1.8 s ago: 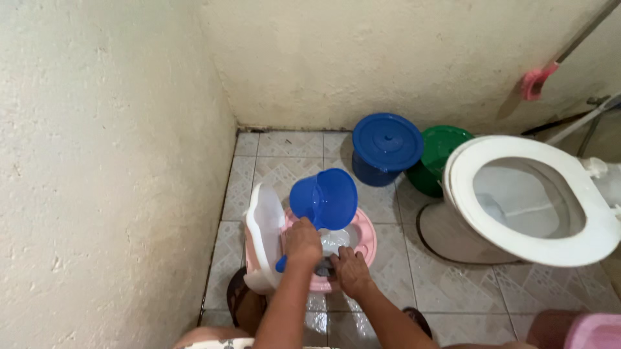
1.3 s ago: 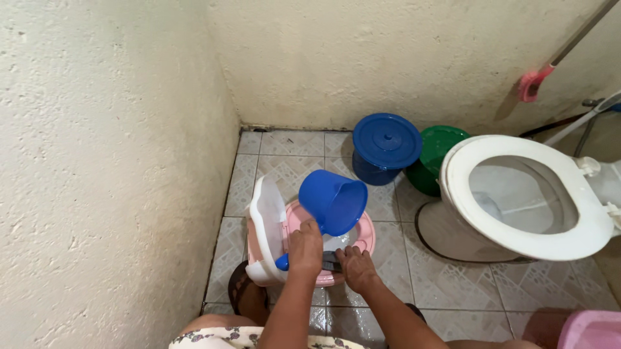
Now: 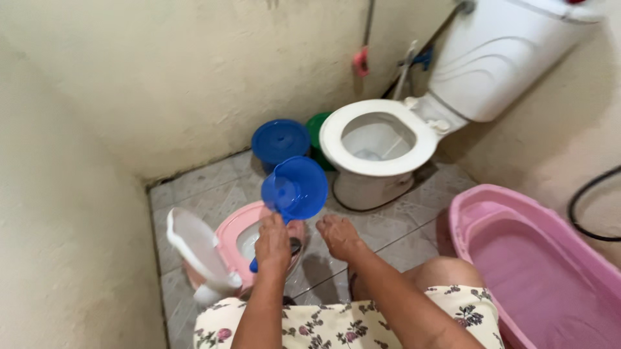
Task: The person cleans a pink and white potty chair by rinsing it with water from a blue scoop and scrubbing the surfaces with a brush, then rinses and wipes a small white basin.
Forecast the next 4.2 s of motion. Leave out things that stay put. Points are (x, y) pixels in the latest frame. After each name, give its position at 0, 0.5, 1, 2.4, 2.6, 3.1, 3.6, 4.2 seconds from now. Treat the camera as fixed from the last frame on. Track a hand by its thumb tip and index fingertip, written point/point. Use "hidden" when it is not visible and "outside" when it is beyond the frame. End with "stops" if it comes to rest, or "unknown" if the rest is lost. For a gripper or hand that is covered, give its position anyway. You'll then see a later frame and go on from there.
blue plastic water scoop: (294, 190) (326, 202) (477, 226) (478, 270) (486, 253) (449, 207) (276, 205) (243, 206)
left hand: (281, 234)/(277, 220) (307, 233)/(305, 216) (436, 245)/(446, 225) (459, 276)/(450, 267) (458, 265)/(454, 258) (414, 235)/(412, 224) (266, 249)/(257, 239) (226, 250)/(223, 242)
right hand: (333, 240)/(322, 229) (363, 237)/(357, 225) (492, 260)/(487, 257) (497, 320)/(501, 309) (501, 286)/(505, 280) (468, 220)/(473, 214) (323, 216)/(317, 202) (279, 238)/(273, 221)

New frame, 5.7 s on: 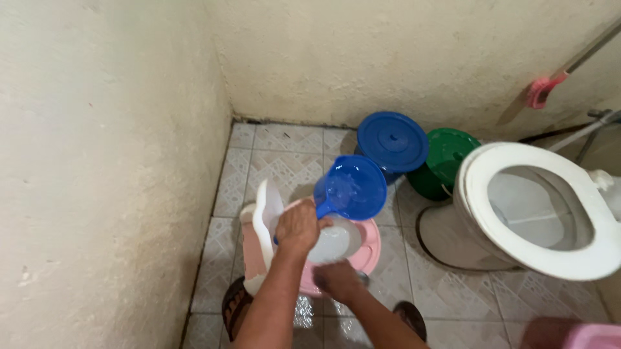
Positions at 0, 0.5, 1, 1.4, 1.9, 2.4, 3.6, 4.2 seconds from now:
blue plastic water scoop: (349, 190) (350, 192) (345, 190) (349, 194) (349, 196) (346, 198) (348, 198) (343, 206)
dark gray scrub brush: (355, 279) (314, 284) (348, 246) (367, 250) (374, 237) (366, 242) (323, 271) (361, 258)
left hand: (332, 225)/(312, 210) (335, 228)/(313, 212) (332, 229)/(314, 219) (337, 226)/(313, 222) (331, 228)/(312, 216) (327, 229)/(307, 217) (332, 233)/(310, 227) (330, 239)/(308, 231)
right hand: (322, 283)/(321, 281) (318, 292)/(310, 283) (342, 259)/(351, 236) (356, 242)/(367, 235) (367, 221)/(365, 221) (362, 228)/(361, 227) (320, 283)/(317, 267) (364, 265)/(357, 258)

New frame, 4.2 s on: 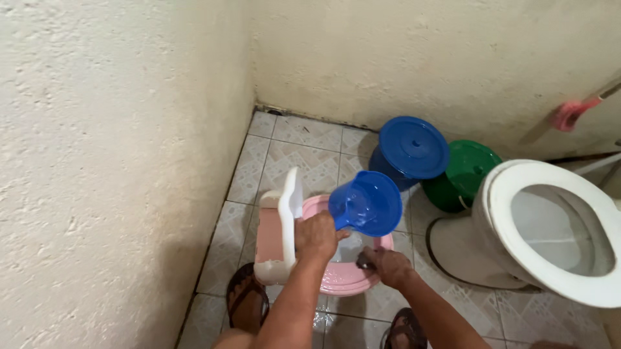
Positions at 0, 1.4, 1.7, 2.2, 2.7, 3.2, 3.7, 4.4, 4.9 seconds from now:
blue plastic water scoop: (365, 205) (367, 201) (369, 209) (369, 205) (376, 204) (360, 187) (349, 199) (315, 223) (292, 254)
dark gray scrub brush: (368, 261) (338, 303) (353, 295) (360, 298) (364, 258) (340, 250) (335, 241) (349, 250) (346, 247)
pink and white potty chair: (320, 238) (320, 260) (323, 259) (317, 258) (335, 213) (329, 207) (330, 201) stops
left hand: (349, 236)/(326, 226) (342, 232)/(328, 222) (346, 240)/(331, 228) (350, 235)/(336, 226) (355, 233)/(340, 222) (342, 220)/(324, 210) (331, 230)/(314, 214) (298, 274)/(275, 276) (292, 301)/(269, 307)
right hand: (375, 267)/(369, 259) (337, 314)/(337, 297) (328, 312)/(318, 300) (327, 309)/(325, 293) (322, 252)/(324, 241) (335, 256)/(340, 247) (332, 246)/(333, 234) (343, 257)/(345, 246) (349, 257)/(347, 238)

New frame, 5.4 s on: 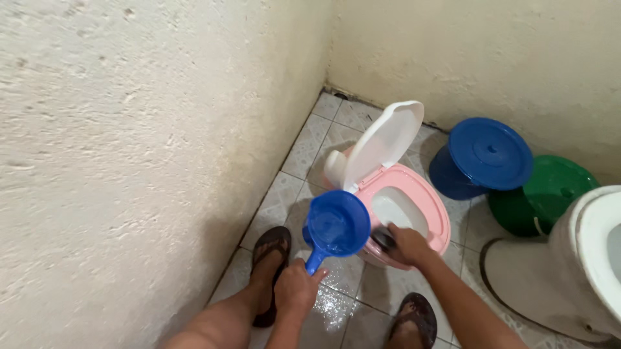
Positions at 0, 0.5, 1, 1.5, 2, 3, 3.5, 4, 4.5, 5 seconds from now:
blue plastic water scoop: (336, 225) (323, 221) (319, 219) (317, 228) stops
dark gray scrub brush: (384, 238) (372, 227) (376, 231) (378, 237) (367, 217) (366, 209) (382, 199) (379, 206) (444, 195) (450, 235)
left hand: (325, 270)/(303, 273) (326, 267)/(307, 271) (330, 261)/(313, 263) (317, 274)/(311, 271) (344, 247)/(354, 218) (345, 257)/(355, 227) (364, 251)/(372, 225) (369, 245)/(375, 223) (381, 246)/(389, 226) (388, 249)/(405, 226)
right hand: (383, 247)/(385, 227) (373, 238)/(374, 217) (376, 242)/(383, 224) (379, 245)/(382, 223) (368, 228)/(375, 209) (366, 220)/(373, 204) (377, 211)/(383, 194) (383, 215)/(381, 198) (435, 194)/(450, 179) (440, 236)/(450, 219)

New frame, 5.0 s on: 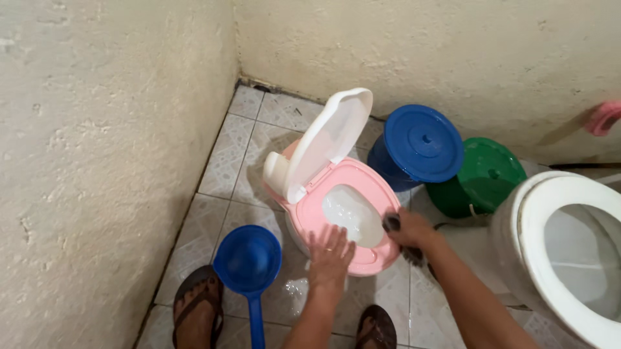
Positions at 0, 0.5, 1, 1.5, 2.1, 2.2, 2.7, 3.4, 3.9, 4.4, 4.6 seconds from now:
dark gray scrub brush: (400, 236) (397, 249) (390, 240) (395, 218) (414, 252) (403, 227) (397, 221) (393, 208) (404, 235) (379, 203) (362, 204)
pink and white potty chair: (333, 192) (357, 208) (350, 203) stops
left hand: (336, 270)/(352, 240) (341, 302)/(360, 258) (359, 299)/(353, 259) (360, 297)/(354, 249) (362, 299)/(352, 236) (360, 300)/(351, 235) (359, 304)/(348, 233) stops
right hand: (390, 238)/(397, 217) (395, 267)/(405, 249) (383, 248)/(388, 226) (393, 215)/(391, 207) (400, 248)/(405, 234) (392, 226)/(402, 226) (387, 222)/(400, 217) (381, 205)/(402, 192) (393, 235)/(415, 227) (363, 203)/(388, 192) (355, 214)/(365, 198)

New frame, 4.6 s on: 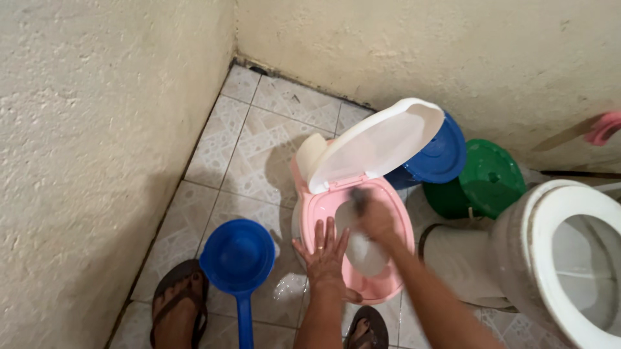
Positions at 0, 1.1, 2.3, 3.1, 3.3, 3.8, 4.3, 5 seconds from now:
dark gray scrub brush: (360, 204) (406, 262) (338, 297) (331, 257) (328, 221) (329, 239) (331, 251) (341, 212)
pink and white potty chair: (354, 202) (354, 202) (364, 215) (363, 208) stops
left hand: (356, 305)/(346, 230) (356, 307)/(346, 228) (328, 282)/(341, 233) (309, 247)/(301, 212) (310, 239)/(304, 209) (308, 265)/(317, 218) (310, 269)/(313, 217) (320, 270)/(319, 229)
right hand: (353, 214)/(364, 197) (395, 267)/(405, 244) (333, 306)/(350, 286) (322, 262)/(333, 248) (321, 225)/(336, 213) (321, 242)/(334, 234) (321, 253)/(330, 240) (335, 212)/(351, 204)

